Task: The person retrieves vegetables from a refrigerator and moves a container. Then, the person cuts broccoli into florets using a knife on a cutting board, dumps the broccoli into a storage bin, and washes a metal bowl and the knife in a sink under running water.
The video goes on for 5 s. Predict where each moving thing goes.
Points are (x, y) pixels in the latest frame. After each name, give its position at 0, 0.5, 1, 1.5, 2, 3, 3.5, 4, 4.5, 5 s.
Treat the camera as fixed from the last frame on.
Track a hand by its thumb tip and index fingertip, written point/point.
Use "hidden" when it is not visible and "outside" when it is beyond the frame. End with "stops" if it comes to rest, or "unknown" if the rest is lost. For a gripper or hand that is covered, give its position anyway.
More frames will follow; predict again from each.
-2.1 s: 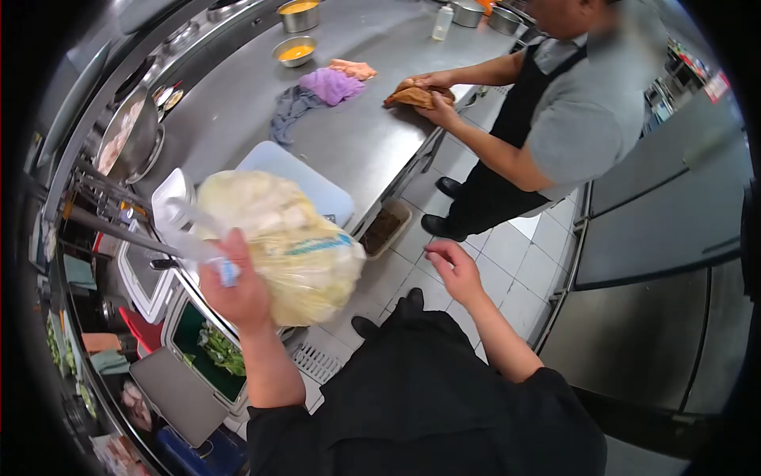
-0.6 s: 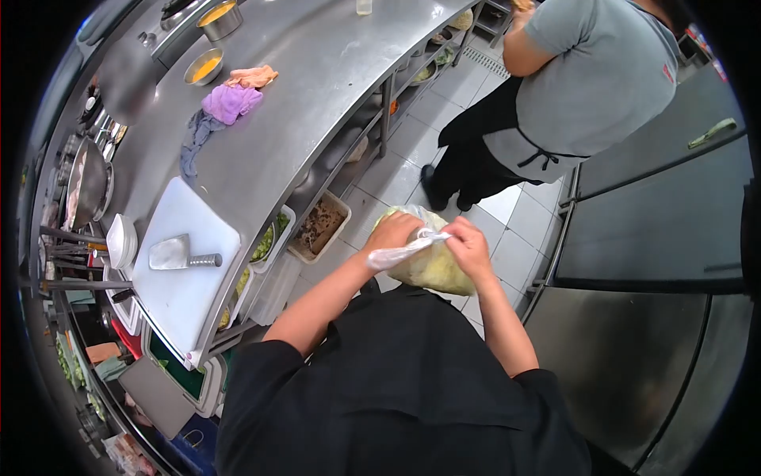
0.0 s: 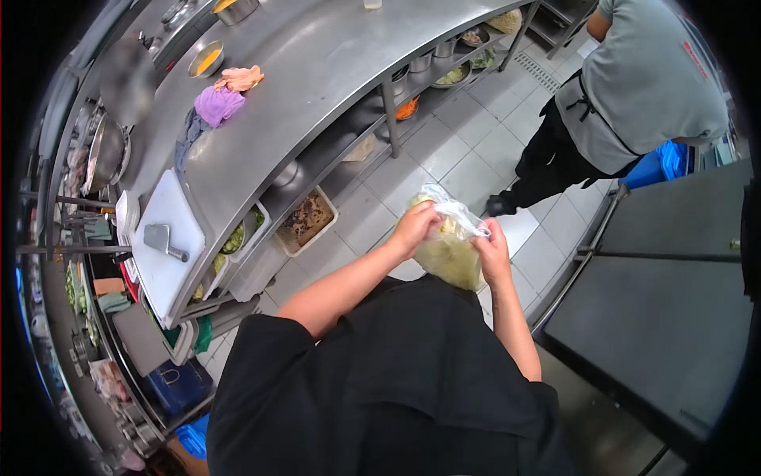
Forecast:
clear plastic bag of chopped cabbage: (449, 244) (480, 189) (491, 127) (504, 113) (513, 119) (496, 143) (481, 118) (466, 91) stops
left hand: (437, 214)/(442, 212) (454, 128)/(458, 141) (475, 66)/(474, 71) (465, 99)/(459, 101) (508, 90)/(501, 89) (492, 125)/(490, 128) (476, 120)/(466, 119) (447, 82)/(444, 80) (466, 127)/(454, 135) (545, 285)/(540, 295)
right hand: (475, 234)/(478, 229) (535, 158)/(530, 153) (539, 97)/(537, 97) (534, 60)/(538, 60) (505, 71)/(498, 73) (476, 93)/(465, 95) (493, 87)/(490, 89) (479, 55)/(473, 54) (494, 88)/(491, 86) (528, 143)/(524, 144)

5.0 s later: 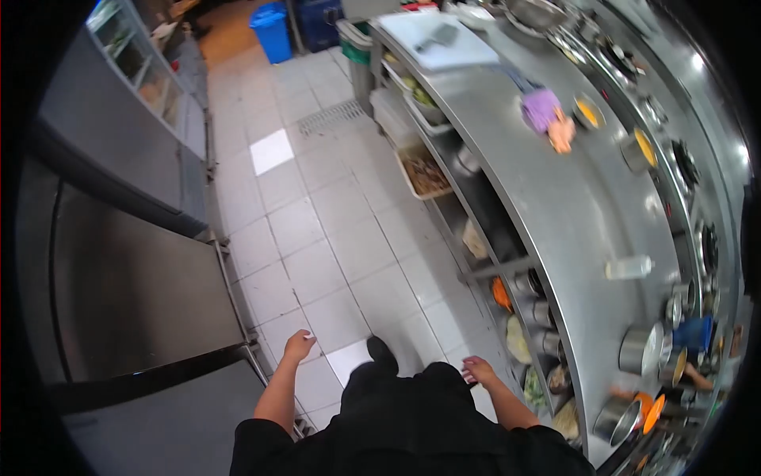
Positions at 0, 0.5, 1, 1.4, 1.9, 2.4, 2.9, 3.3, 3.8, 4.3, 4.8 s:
red cooler box with lid and handle: hidden hidden hidden (400, 29) (400, 29) (400, 29) (400, 29) outside (403, 4) outside outside
gray lid of the green-lined trash bin: hidden outside outside outside outside outside (397, 8) (397, 8) (397, 8) (397, 8) (392, 17)
left hand: (316, 336)/(307, 330) (278, 270)/(282, 272) (222, 136)/(228, 141) (226, 55)/(230, 60) (243, 41)/(242, 44) (291, 2)/(290, 4) outside outside outside/(382, 3) outside outside
right hand: (463, 362)/(461, 360) (430, 256)/(430, 257) (333, 75)/(335, 78) (339, 74)/(340, 79) outside outside outside outside outside/(379, 1) outside (391, 3)/(392, 5)

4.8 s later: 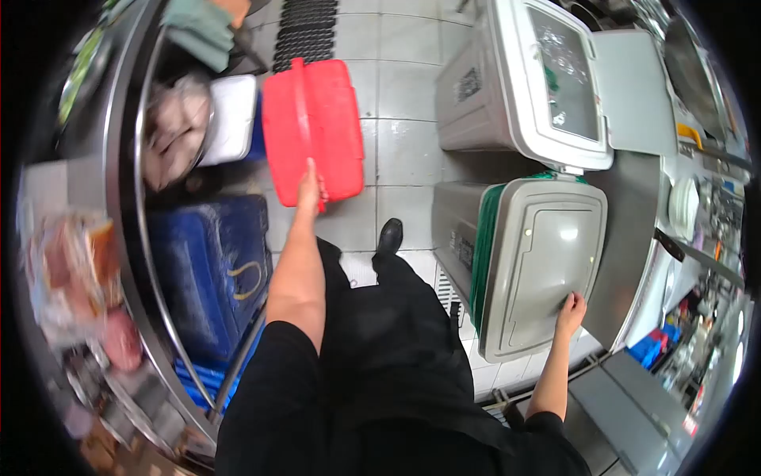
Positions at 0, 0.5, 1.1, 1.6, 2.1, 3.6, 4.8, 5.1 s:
red cooler box with lid and handle: (313, 131) (339, 269) (364, 357) (351, 402) (289, 417) (223, 433) (139, 386) (139, 386)
gray lid of the green-lined trash bin: (548, 269) (554, 252) stops
left hand: (308, 157)/(320, 177) (329, 330)/(339, 340) (366, 414)/(372, 407) (363, 441)/(368, 435) (295, 449)/(299, 446) (206, 453)/(207, 453) (150, 422)/(158, 425) (203, 443)/(201, 441)
right hand: (571, 292)/(576, 291) (492, 390)/(492, 382) (336, 384)/(339, 380) (322, 443)/(322, 439) (316, 455)/(315, 451) (221, 460)/(222, 455) (171, 450)/(169, 445) (257, 452)/(261, 451)

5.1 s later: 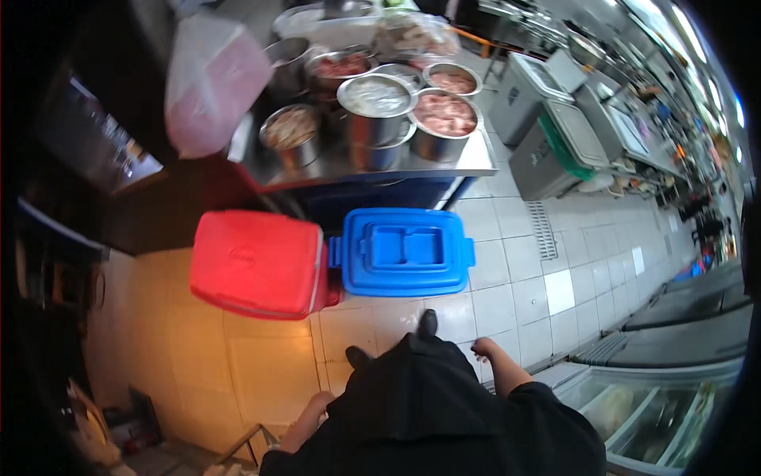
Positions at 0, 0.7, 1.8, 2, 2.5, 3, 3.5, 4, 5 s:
left hand: (343, 397)/(333, 400) (524, 249)/(516, 252) (496, 122)/(492, 127) (492, 99)/(489, 105) (460, 9)/(458, 11) outside outside outside outside
right hand: (470, 348)/(472, 349) (568, 244)/(566, 248) (541, 118)/(543, 122) (525, 67)/(525, 70) (487, 38)/(486, 40) (454, 1)/(453, 4) outside outside outside

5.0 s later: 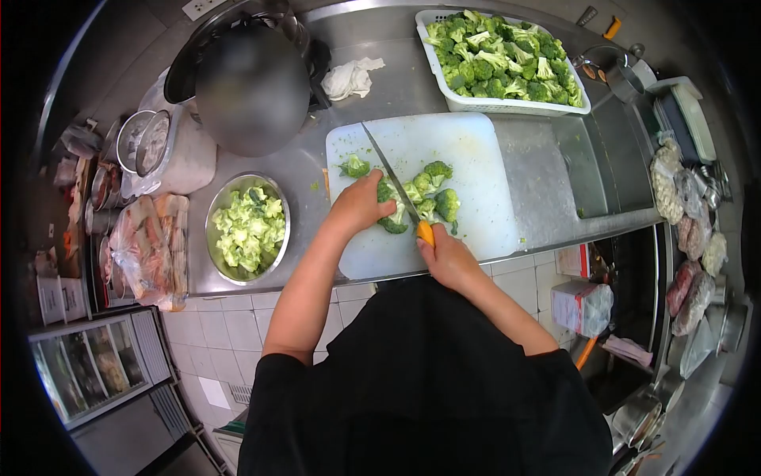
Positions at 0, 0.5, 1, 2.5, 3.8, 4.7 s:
knife with orange handle: (402, 190) (396, 184) (398, 188) (460, 166) (473, 180) (462, 172)
large broccoli head piece: (391, 205) (388, 203) (392, 216) (370, 205) stops
broccoli floret: (436, 174) (436, 174) (436, 174) (470, 168) (563, 140) hidden
broccoli floret: (447, 205) (447, 205) (447, 205) (447, 205) (447, 205) (459, 182)
left hand: (391, 202)/(378, 172) (386, 197)/(372, 169) (390, 213)/(379, 184) (479, 165)/(471, 165) (570, 136)/(548, 115) (473, 188)/(468, 180)
right hand: (421, 239)/(433, 234) (409, 226)/(421, 219) (409, 237)/(420, 228) (519, 203)/(522, 196) (513, 202)/(515, 197) (513, 212)/(516, 204)

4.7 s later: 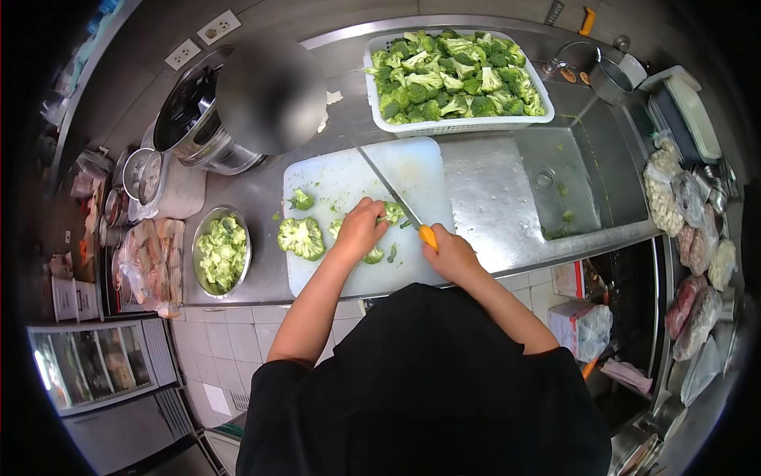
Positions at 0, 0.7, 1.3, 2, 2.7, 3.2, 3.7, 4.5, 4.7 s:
knife with orange handle: (402, 202) (383, 204) (404, 203) (402, 203) (370, 212) (365, 212) (411, 194) stops
broccoli floret: (391, 213) (395, 214) (361, 187) hidden hidden hidden hidden hidden hidden
cluster of broccoli florets: (371, 252) (371, 252) (371, 252) (381, 230) (377, 236) (379, 237) (394, 225) (476, 218) (541, 173)
left hand: (386, 222)/(380, 214) (386, 223)/(381, 216) (366, 197)/(361, 177) (377, 233)/(371, 213) (367, 240)/(365, 219) (368, 241)/(366, 220) (386, 234)/(388, 208) (476, 224)/(479, 186) (512, 183)/(514, 143)
right hand: (425, 243)/(434, 234) (408, 240)/(417, 232) (430, 238)/(439, 227) (424, 238)/(428, 219) (397, 246)/(401, 233) (395, 247)/(401, 236) (425, 226)/(431, 215) (487, 200)/(458, 197) (567, 179)/(544, 177)

